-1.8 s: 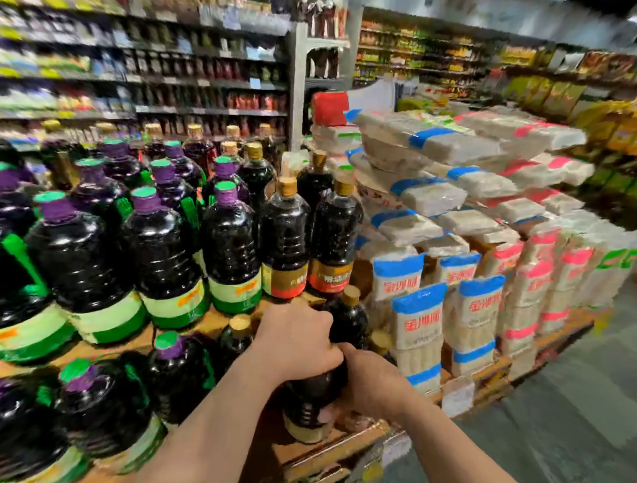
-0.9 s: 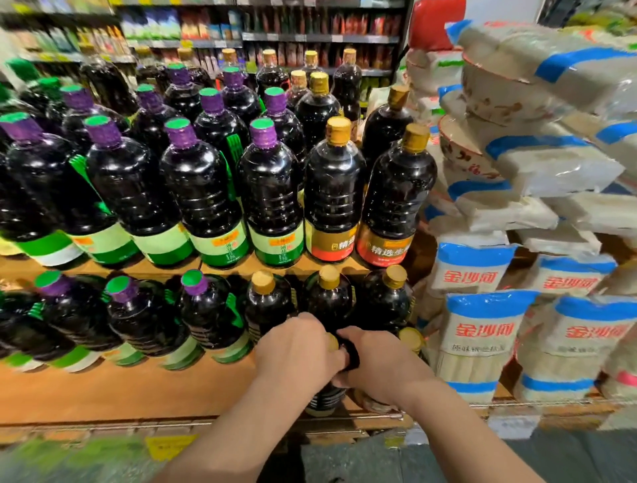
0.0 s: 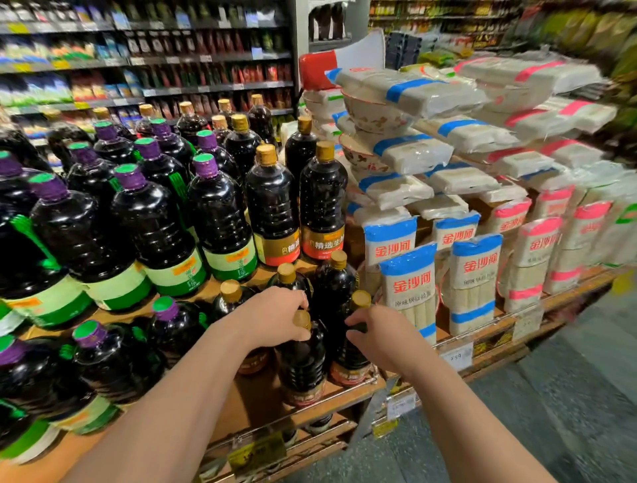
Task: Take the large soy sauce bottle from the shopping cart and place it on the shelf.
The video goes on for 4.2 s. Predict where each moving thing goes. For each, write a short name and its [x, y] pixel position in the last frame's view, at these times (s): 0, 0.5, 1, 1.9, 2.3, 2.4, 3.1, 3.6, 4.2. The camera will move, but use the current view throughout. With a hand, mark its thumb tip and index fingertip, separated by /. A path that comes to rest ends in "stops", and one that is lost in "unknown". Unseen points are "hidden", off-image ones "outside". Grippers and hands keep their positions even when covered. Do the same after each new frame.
left hand: [311, 329]/[309, 298] [264, 336]/[249, 325] outside unknown
right hand: [347, 323]/[343, 311] [284, 352]/[283, 340] outside unknown

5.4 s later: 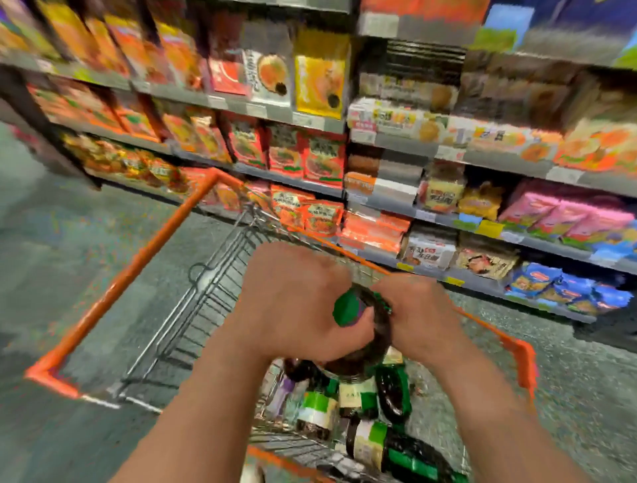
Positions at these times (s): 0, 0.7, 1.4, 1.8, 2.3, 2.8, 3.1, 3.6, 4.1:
right hand: [370, 310]/[383, 313] outside unknown

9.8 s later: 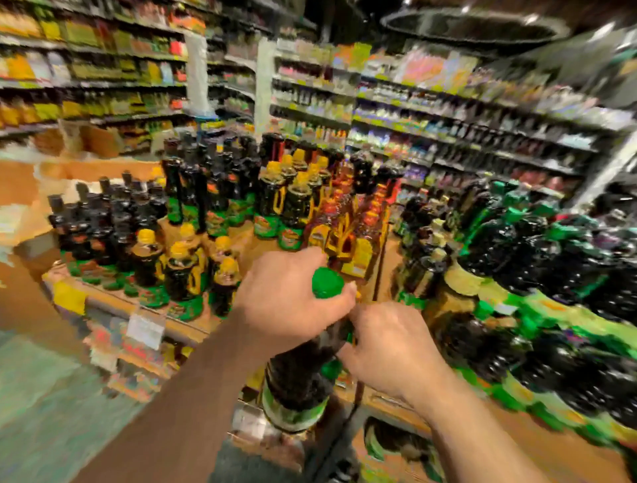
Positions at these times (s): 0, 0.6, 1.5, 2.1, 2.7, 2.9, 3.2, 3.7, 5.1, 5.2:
green-capped soy sauce bottle with handle: [304, 368] [560, 460] outside outside outside outside outside hidden hidden hidden
left hand: [361, 283]/[313, 284] outside/[595, 391] outside outside outside outside outside outside unknown
right hand: [330, 329]/[345, 314] [608, 446]/[601, 439] outside outside outside outside outside outside unknown

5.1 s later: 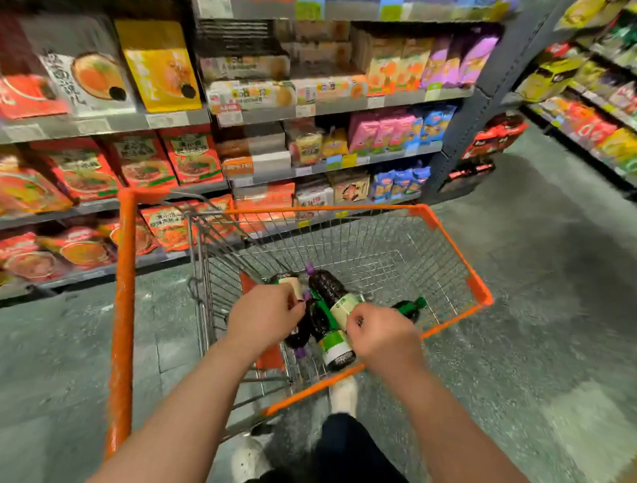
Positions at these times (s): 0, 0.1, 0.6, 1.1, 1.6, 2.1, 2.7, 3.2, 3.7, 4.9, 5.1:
purple-capped soy sauce bottle with green handle: [328, 333] [328, 333] [328, 333] [325, 333] [323, 329] [334, 322] [408, 314] outside hidden hidden hidden
left hand: [306, 298]/[291, 302] [302, 286]/[288, 291] [305, 298]/[298, 304] [308, 303]/[304, 309] [301, 310]/[297, 316] [293, 296]/[287, 302] [467, 287]/[425, 264] unknown
right hand: [352, 313]/[352, 319] [345, 298]/[346, 304] [326, 301]/[334, 305] [319, 307]/[321, 310] [326, 308]/[326, 312] [340, 310]/[345, 314] [430, 307]/[438, 316] outside unknown

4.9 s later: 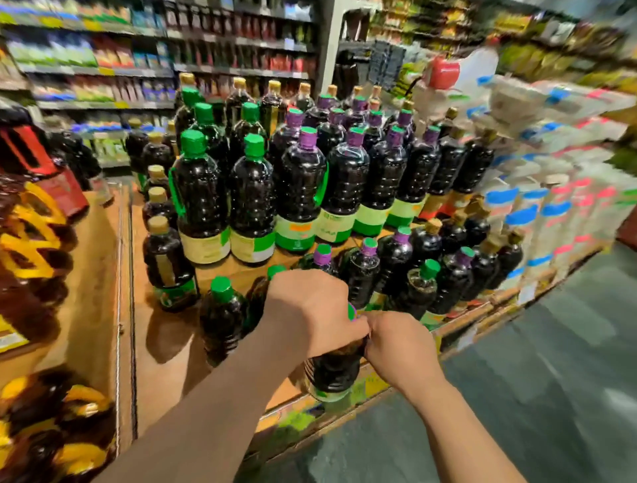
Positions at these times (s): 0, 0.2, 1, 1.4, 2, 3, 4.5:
purple-capped soy sauce bottle with green handle: [334, 362] [351, 343] [398, 315] [412, 312] hidden hidden hidden
left hand: [374, 309]/[332, 304] [396, 299]/[356, 291] [415, 278]/[395, 277] [414, 277]/[389, 279] outside unknown
right hand: [367, 334]/[361, 329] [388, 328]/[378, 321] [410, 297]/[406, 299] [409, 275]/[406, 272] outside unknown

